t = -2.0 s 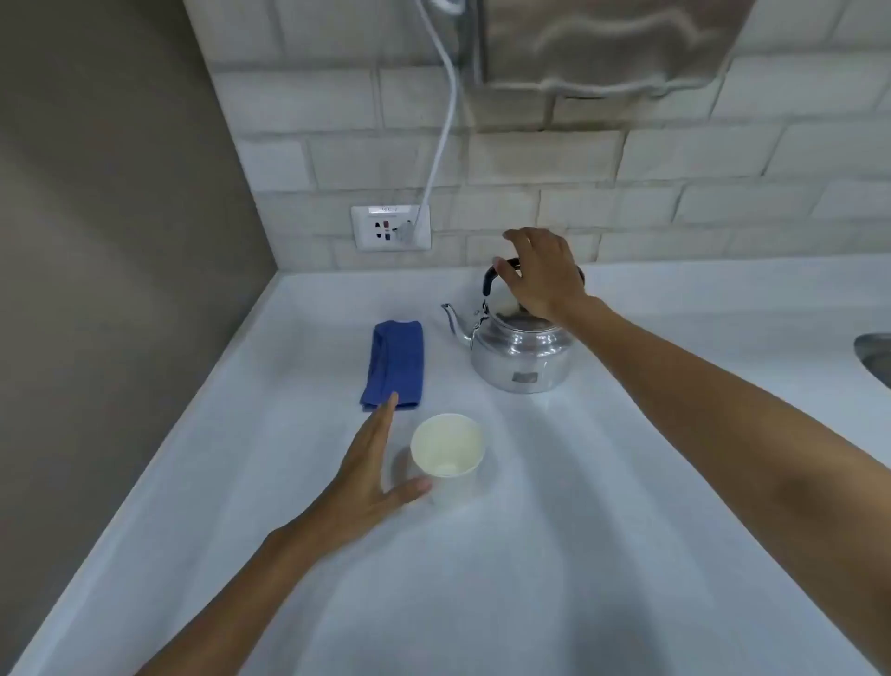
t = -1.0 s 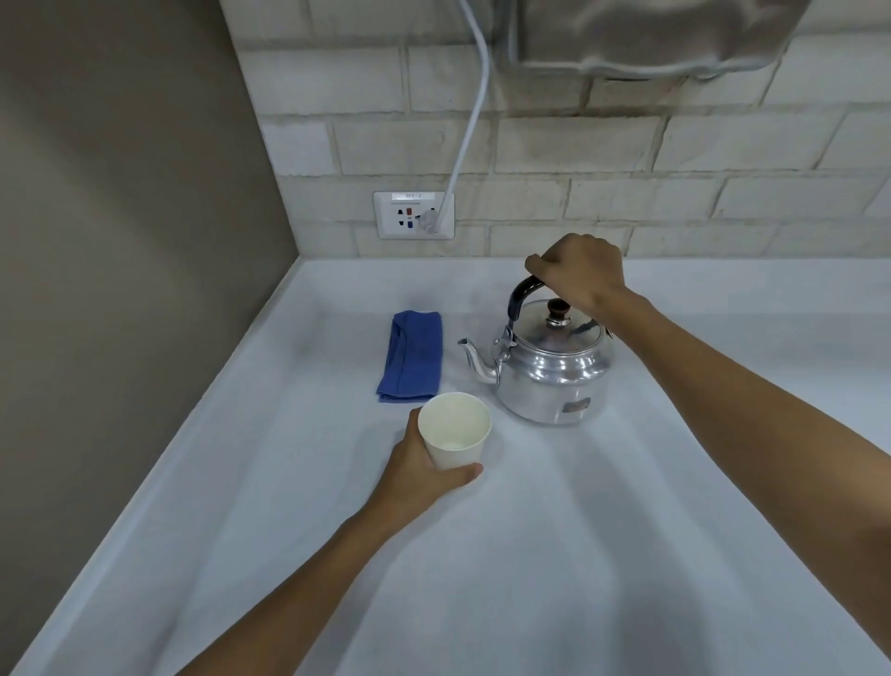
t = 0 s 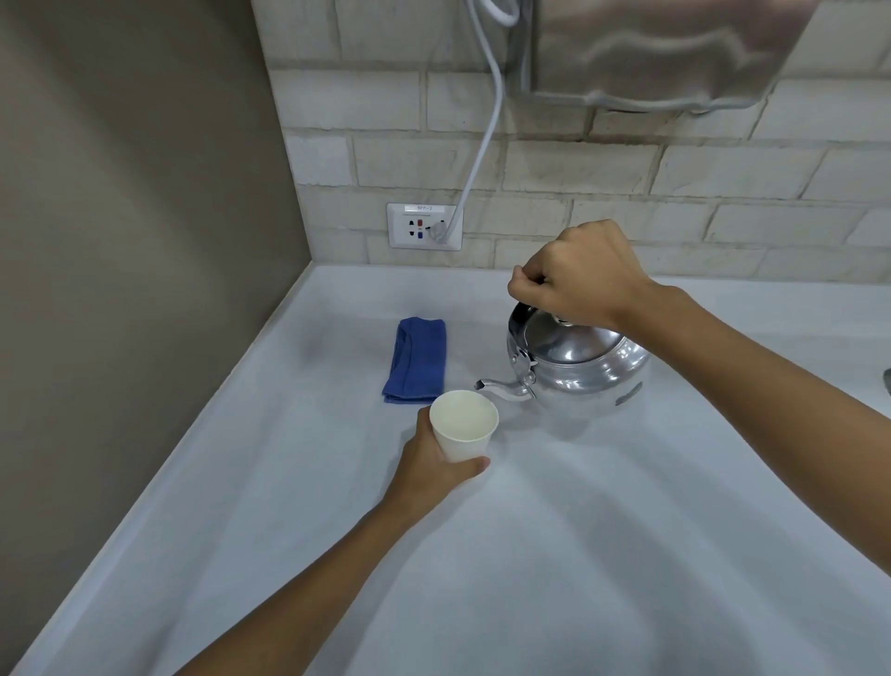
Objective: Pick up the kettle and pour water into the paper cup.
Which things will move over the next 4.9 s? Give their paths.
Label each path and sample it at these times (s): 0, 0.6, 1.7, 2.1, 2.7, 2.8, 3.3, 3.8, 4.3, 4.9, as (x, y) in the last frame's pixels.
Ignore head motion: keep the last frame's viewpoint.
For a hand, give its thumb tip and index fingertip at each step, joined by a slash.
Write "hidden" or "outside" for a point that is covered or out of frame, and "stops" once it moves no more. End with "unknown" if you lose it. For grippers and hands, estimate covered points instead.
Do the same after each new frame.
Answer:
silver kettle with black handle: (579, 360) (574, 353) (583, 346) (586, 345) (587, 344) (587, 344) (588, 345) (590, 344) (590, 342) (582, 371)
right hand: (531, 264)/(572, 283) (519, 278)/(551, 290) (526, 272)/(555, 281) (530, 273)/(557, 280) (532, 272)/(557, 278) (532, 272)/(556, 277) (532, 267)/(561, 280) (526, 261)/(562, 273) (524, 260)/(562, 270) (560, 252)/(586, 282)

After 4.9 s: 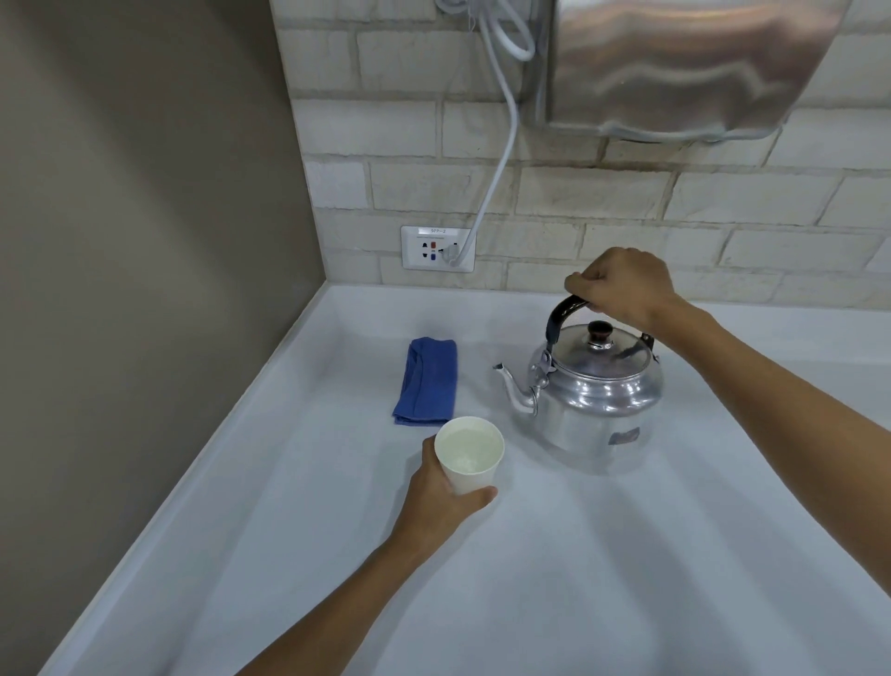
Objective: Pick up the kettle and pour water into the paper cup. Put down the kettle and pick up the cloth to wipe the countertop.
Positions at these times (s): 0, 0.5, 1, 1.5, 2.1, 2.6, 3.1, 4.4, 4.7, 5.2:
silver kettle with black handle: (596, 397) (564, 369) (552, 374) stops
blue cloth: (429, 381) (429, 381) (429, 381) (429, 381) (433, 381) (435, 426) (395, 496) (491, 664) (486, 651) (576, 529)
left hand: (497, 490)/(452, 435) (496, 488)/(454, 437) (497, 489)/(454, 437) (382, 451)/(367, 401) (445, 373)/(432, 349) (445, 451)/(457, 406) (398, 492)/(401, 453) (474, 599)/(471, 535) (392, 525)/(376, 480) (391, 527)/(374, 480)
right hand: (573, 278)/(599, 308) (565, 274)/(571, 291) (552, 286)/(562, 298) (531, 382)/(542, 367) (526, 473)/(552, 433) (524, 472)/(550, 432) (524, 473)/(550, 436) (542, 481)/(556, 442) (429, 627)/(476, 551) (558, 502)/(572, 455)

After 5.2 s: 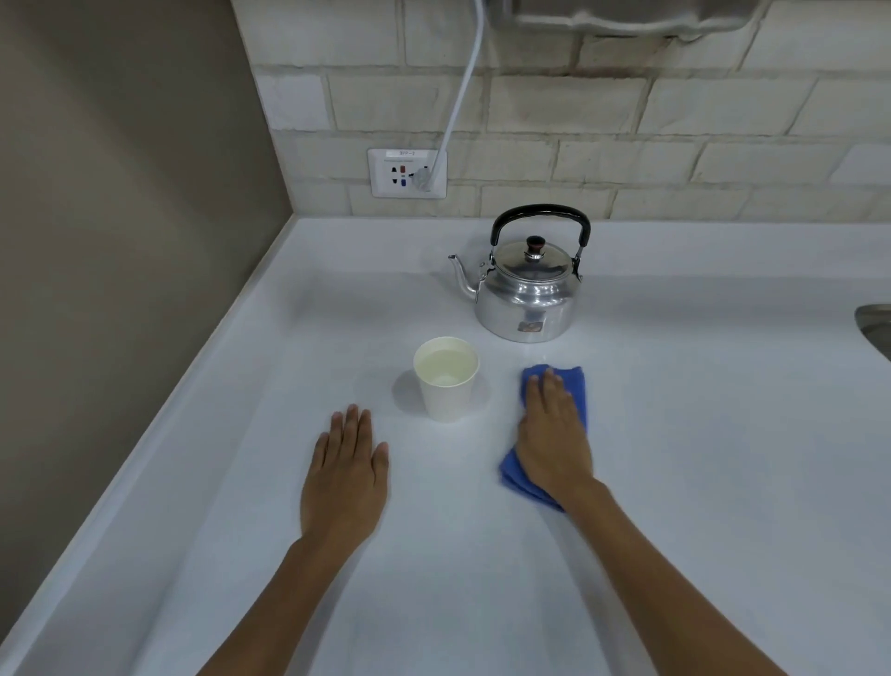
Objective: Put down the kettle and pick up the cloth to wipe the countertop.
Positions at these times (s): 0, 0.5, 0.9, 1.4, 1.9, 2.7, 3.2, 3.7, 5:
blue cloth: (548, 433) (577, 396) (564, 409) (566, 416) (489, 517) (432, 530) (349, 482) (354, 416) (397, 309)
left hand: (376, 442)/(357, 402) (378, 448)/(359, 404) (382, 443)/(359, 407) (381, 447)/(362, 405) (378, 442)/(361, 403) (398, 448)/(379, 402) (365, 440)/(350, 424) (364, 386)/(353, 354) (410, 291)/(406, 274)
right hand: (532, 411)/(545, 368) (563, 376)/(577, 340) (556, 397)/(550, 358) (560, 402)/(548, 365) (479, 487)/(477, 460) (489, 445)/(499, 403) (501, 409)/(517, 375) (503, 406)/(517, 373) (502, 407)/(516, 382)

